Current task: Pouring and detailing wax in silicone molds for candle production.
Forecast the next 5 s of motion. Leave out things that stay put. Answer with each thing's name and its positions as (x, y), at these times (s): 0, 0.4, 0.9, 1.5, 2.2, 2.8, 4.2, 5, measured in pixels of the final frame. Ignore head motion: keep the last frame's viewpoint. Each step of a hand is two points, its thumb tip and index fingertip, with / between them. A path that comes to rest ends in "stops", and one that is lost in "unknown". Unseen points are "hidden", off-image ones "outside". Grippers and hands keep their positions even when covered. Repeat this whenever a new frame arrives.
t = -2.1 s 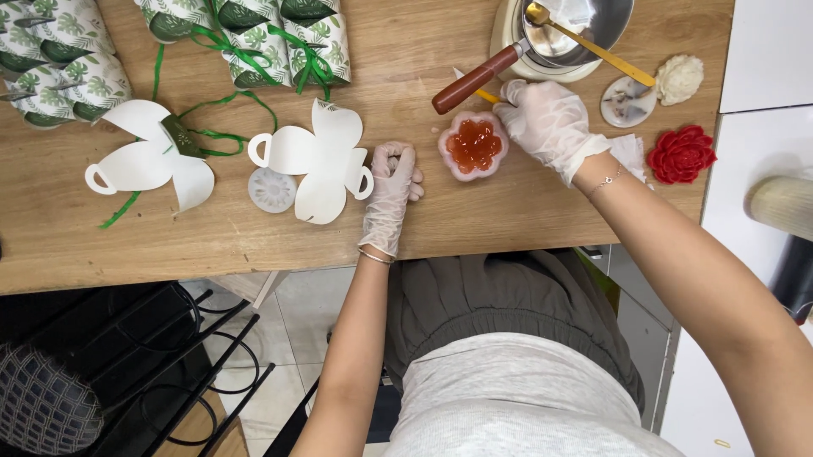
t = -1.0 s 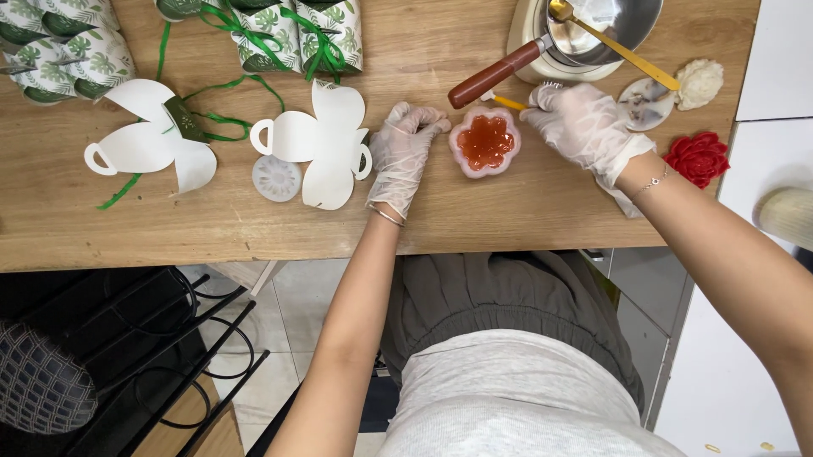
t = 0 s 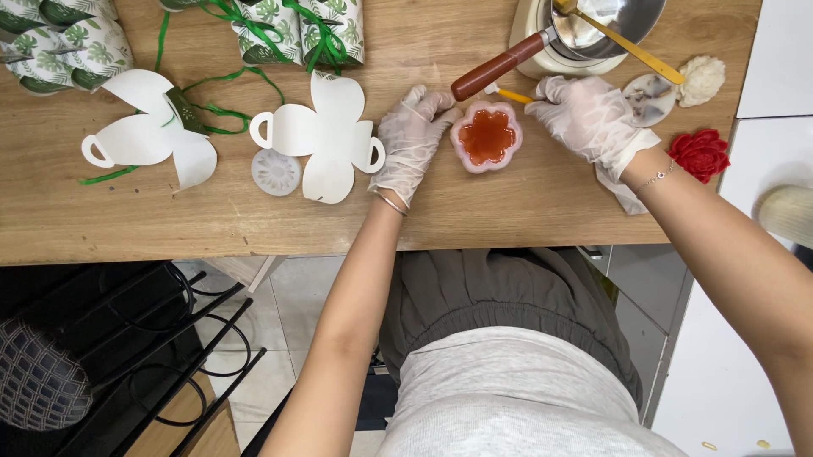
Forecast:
yellow-handled spatula with white tip: (516, 96) (521, 93) (527, 98) (533, 104) (476, 108) (477, 93) (457, 111) (460, 97)
left hand: (458, 116)/(449, 106) (449, 100)/(439, 101) outside outside (420, 155)/(414, 138) (428, 194)/(424, 184) (459, 116)/(459, 133) (459, 102)/(452, 121)
right hand: (532, 109)/(542, 97) (533, 108)/(545, 99) (537, 111)/(547, 103) (540, 120)/(550, 109) (489, 131)/(486, 113) (526, 96)/(519, 90) (541, 202)/(526, 192) (577, 172)/(561, 162)

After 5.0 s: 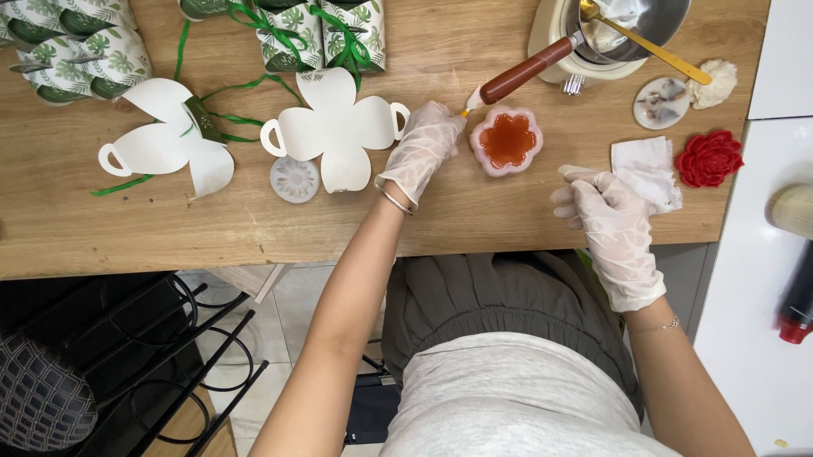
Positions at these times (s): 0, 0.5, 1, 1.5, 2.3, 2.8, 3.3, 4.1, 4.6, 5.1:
yellow-handled spatula with white tip: (464, 113) (453, 110) (468, 113) (471, 111) (466, 108) (452, 77) (579, 14) (429, 106) (454, 110) (460, 109)
left hand: (463, 118)/(456, 136) (452, 111)/(440, 122) (468, 119)/(460, 135) (471, 112)/(463, 126) (465, 109)/(456, 135) (446, 77)/(454, 110) outside (433, 112)/(438, 88) (453, 117)/(445, 119) (463, 113)/(460, 111)
right hand: (582, 185)/(565, 175) (585, 141)/(568, 134) (517, 91)/(510, 83) (509, 87)/(499, 82) (503, 84)/(484, 70) (599, 161)/(584, 121) (611, 185)/(599, 163) (527, 114)/(512, 81) (487, 116)/(489, 86) (497, 104)/(491, 98)

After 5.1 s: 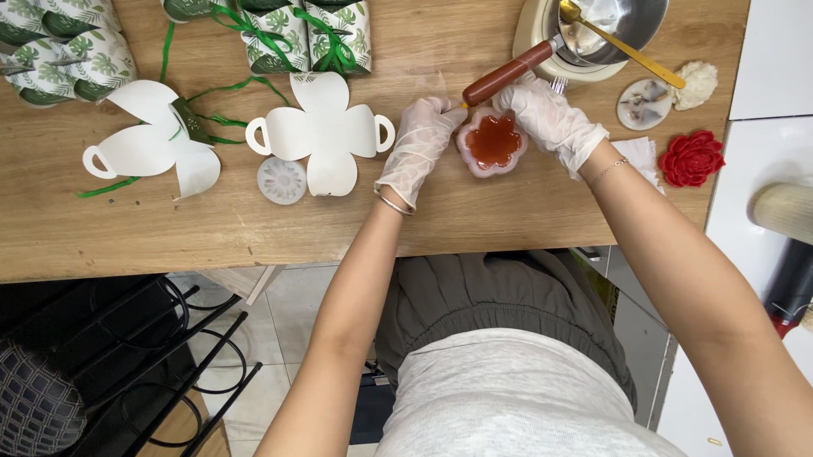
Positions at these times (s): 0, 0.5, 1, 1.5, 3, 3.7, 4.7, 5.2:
yellow-handled spatula with white tip: (461, 107) (447, 84) outside outside (462, 113) (454, 101) (468, 106) (461, 59)
left hand: (464, 111)/(461, 109) (443, 92)/(446, 93) outside outside (463, 119)/(461, 110) (465, 113)/(462, 117) (472, 111)/(463, 120) (454, 62)/(453, 69)
right hand: (498, 101)/(492, 96) (562, 128)/(547, 94) (584, 159)/(569, 131) (583, 119)/(570, 110) (516, 113)/(512, 106) (580, 122)/(571, 110) (556, 130)/(548, 111) (614, 155)/(606, 140)

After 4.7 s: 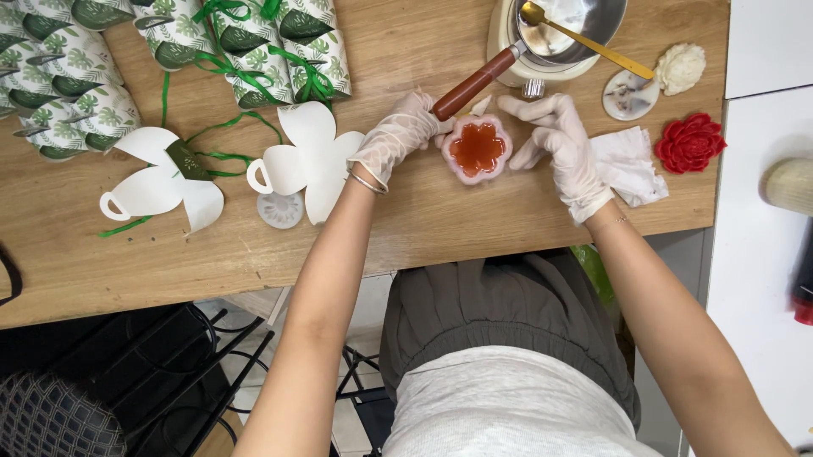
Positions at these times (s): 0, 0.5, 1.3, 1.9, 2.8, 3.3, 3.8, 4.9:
yellow-handled spatula with white tip: (452, 118) (447, 80) hidden (579, 187) (514, 107) (499, 110) (501, 108) (553, 190)
left hand: (457, 123)/(449, 132) (428, 80)/(429, 87) outside (535, 199)/(523, 180) (444, 116)/(420, 101) (464, 112)/(443, 99) (474, 104)/(451, 93) (493, 157)/(448, 158)
right hand: (538, 138)/(529, 118) (600, 158)/(591, 144) (592, 158)/(587, 151) (574, 167)/(556, 162) (518, 121)/(525, 121) (502, 123)/(512, 119) (503, 123)/(514, 119) (555, 197)/(542, 170)

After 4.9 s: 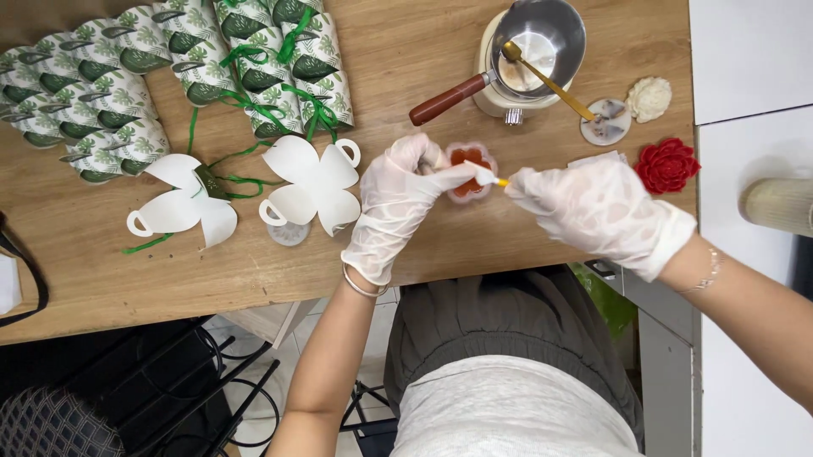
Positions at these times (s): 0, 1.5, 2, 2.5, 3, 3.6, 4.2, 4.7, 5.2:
yellow-handled spatula with white tip: (504, 184) (525, 181) (535, 191) stops
long gold spoon: (549, 83) (549, 83) (549, 83) (571, 63) (580, 78) (515, 125) (523, 155) stops
steel saucepan with wooden handle: (535, 48) (535, 48) (535, 48) (551, 53) (507, 89) (463, 122) (360, 123) (362, 132) (373, 135)
left hand: (474, 173)/(435, 175) (386, 204)/(355, 170) (395, 175)/(372, 144) (502, 96)/(484, 134) (471, 159)/(445, 168) (450, 191)/(431, 190) (368, 191)/(367, 201) (367, 199)/(361, 204) (377, 203)/(371, 211)
right hand: (535, 211)/(522, 186) (519, 128)/(523, 129) (502, 123)/(512, 122) (619, 58)/(595, 52) (629, 68)/(600, 68) (577, 105)/(542, 113) (584, 136)/(550, 143) (575, 134)/(549, 143) (585, 131)/(560, 141)

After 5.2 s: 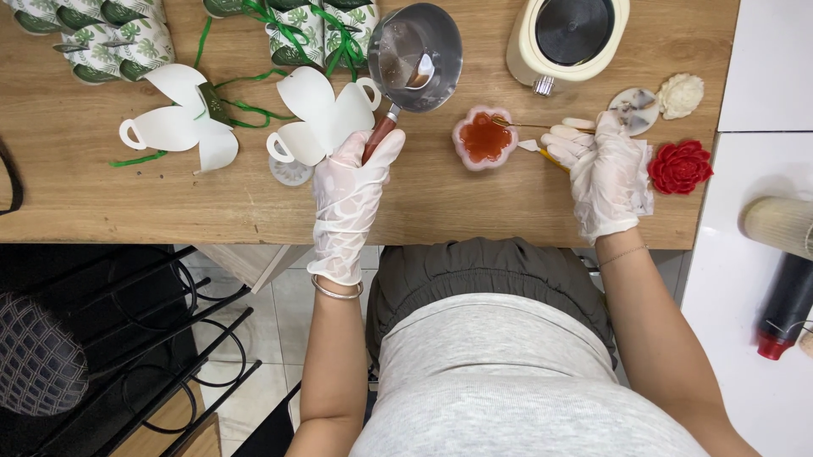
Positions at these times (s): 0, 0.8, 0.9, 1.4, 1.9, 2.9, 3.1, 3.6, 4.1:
long gold spoon: (547, 126) (538, 78) (529, 86) (538, 103) (540, 116) (549, 105) (535, 89) (518, 102) (535, 109)
steel saucepan with wooden handle: (414, 58) (478, 74) (479, 75) (442, 66) (389, 65) (421, 71) (452, 80) (467, 86) (420, 74)
left hand: (401, 137)/(391, 149) (453, 149)/(427, 148) (455, 150)/(429, 149) (427, 135)/(411, 140) (381, 136)/(373, 145) (405, 141)/(390, 144) (430, 150)/(409, 150) (444, 158)/(421, 161) (406, 143)/(389, 146)
right hand: (610, 112)/(582, 120) (598, 72)/(567, 72) (595, 77)/(563, 81) (613, 88)/(572, 94) (594, 97)/(559, 107) (631, 86)/(580, 99) (618, 70)/(574, 79) (584, 86)/(549, 92) (605, 93)/(569, 101)

